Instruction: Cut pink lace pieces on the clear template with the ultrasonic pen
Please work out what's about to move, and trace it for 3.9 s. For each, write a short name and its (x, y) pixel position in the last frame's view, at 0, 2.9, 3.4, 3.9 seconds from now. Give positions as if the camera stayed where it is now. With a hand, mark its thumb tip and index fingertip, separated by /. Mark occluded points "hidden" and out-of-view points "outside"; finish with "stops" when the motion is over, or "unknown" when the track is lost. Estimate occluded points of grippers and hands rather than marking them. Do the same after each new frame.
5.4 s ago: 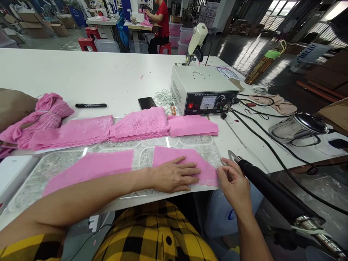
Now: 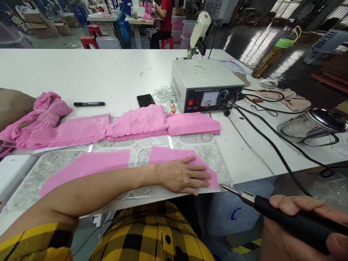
black ultrasonic pen with metal tip: (307, 226) hidden hidden (188, 197)
left hand: (196, 195)/(207, 188) (153, 189)/(167, 172) (137, 189)/(150, 177) (136, 191)/(151, 181)

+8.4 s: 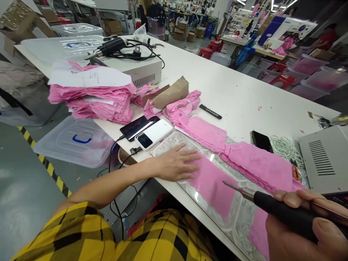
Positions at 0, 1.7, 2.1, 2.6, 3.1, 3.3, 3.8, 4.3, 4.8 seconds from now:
black ultrasonic pen with metal tip: hidden (293, 207) (258, 187) (228, 170) (223, 169) (221, 169) (228, 164) (225, 161) (228, 164)
left hand: (192, 179)/(198, 171) (189, 189)/(197, 177) (162, 164)/(174, 157) (159, 161)/(170, 161) (161, 164)/(169, 165) (161, 164)/(169, 164) (159, 164)/(171, 161) stops

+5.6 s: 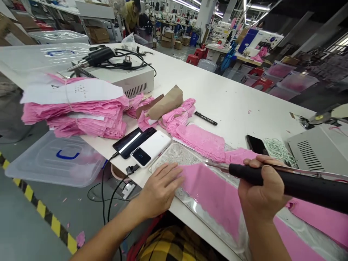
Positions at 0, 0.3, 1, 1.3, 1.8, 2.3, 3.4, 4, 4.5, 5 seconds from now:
black ultrasonic pen with metal tip: (285, 183) (280, 180) (312, 198) outside outside outside hidden outside (275, 177) (275, 178)
left hand: (173, 184)/(185, 179) (195, 185)/(198, 177) (199, 177)/(203, 172) (217, 196)/(220, 186) (232, 222)/(238, 200) (234, 223)/(238, 202) (234, 226)/(240, 203) (216, 201)/(217, 184) (199, 193)/(200, 176) (199, 195)/(201, 176)
right hand: (262, 167)/(264, 165) (256, 165)/(259, 163) (280, 175)/(283, 172) (336, 201)/(339, 197) outside outside unknown

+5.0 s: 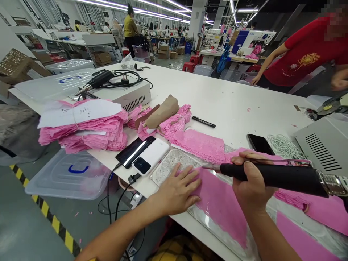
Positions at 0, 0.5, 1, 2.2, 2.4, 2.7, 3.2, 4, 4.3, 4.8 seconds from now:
black ultrasonic pen with metal tip: (269, 176) (266, 174) (261, 176) (291, 184) outside (332, 207) (311, 201) outside outside outside
left hand: (201, 200)/(202, 180) (186, 195)/(188, 181) (176, 194)/(180, 181) (173, 192)/(182, 182) (185, 203)/(196, 194) (205, 220)/(213, 207) (205, 224)/(211, 208) (204, 221)/(212, 208) (204, 221)/(211, 208) outside/(239, 240)
right hand: (244, 162)/(247, 159) (242, 162)/(245, 160) (233, 164)/(238, 163) (261, 170)/(264, 166) (320, 192)/(321, 187) (294, 186)/(296, 182) (278, 181)/(282, 179) (314, 199)/(316, 196) (304, 195)/(310, 194) outside

